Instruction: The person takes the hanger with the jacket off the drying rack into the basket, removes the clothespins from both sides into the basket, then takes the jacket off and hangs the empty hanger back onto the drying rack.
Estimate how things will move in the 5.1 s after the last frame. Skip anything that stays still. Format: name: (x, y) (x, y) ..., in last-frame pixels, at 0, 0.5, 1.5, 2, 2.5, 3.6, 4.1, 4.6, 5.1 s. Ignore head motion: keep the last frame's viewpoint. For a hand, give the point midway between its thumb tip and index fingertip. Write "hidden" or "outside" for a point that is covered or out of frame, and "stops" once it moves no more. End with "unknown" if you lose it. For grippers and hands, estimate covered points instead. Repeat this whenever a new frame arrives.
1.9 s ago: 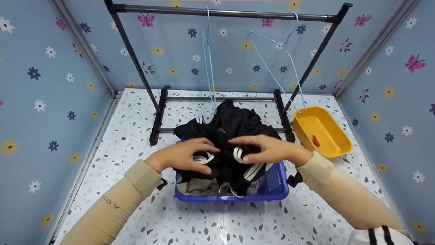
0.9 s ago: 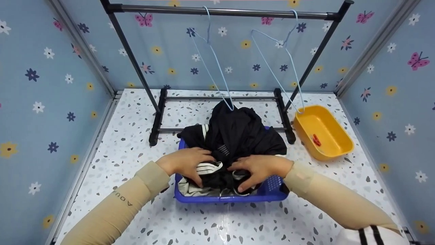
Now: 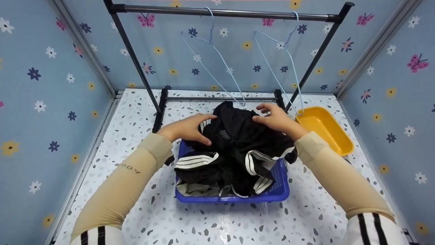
left hand: (209, 126) (213, 135) (217, 146) (219, 163) (214, 169) (215, 163) (214, 161) (215, 160) (216, 154)
right hand: (250, 111) (244, 114) (238, 137) (231, 168) (231, 170) (282, 139) (279, 136) (257, 125) (227, 156)

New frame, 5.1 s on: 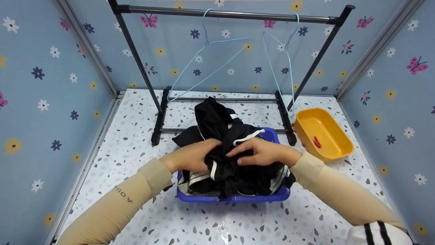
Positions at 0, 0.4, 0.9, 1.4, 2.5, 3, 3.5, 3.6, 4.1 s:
black jacket with white stripes: (230, 150) (231, 150) (232, 151) (231, 150) (232, 152) (233, 155) stops
left hand: (217, 154) (220, 162) (219, 164) (218, 164) (212, 160) (205, 144) (218, 166) (219, 169) (220, 175)
right hand: (229, 156) (231, 171) (238, 133) (226, 110) (246, 116) (251, 146) (248, 171) (248, 175) (245, 153)

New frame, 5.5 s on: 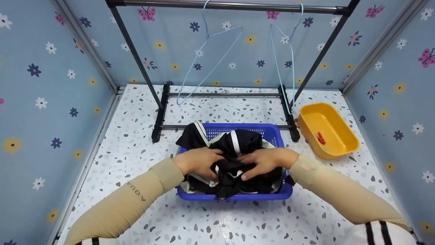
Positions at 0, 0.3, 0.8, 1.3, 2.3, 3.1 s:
left hand: (218, 169) (217, 156) (182, 128) (178, 126) (217, 171) unknown
right hand: (235, 166) (237, 163) (241, 164) (241, 165) (254, 157) unknown

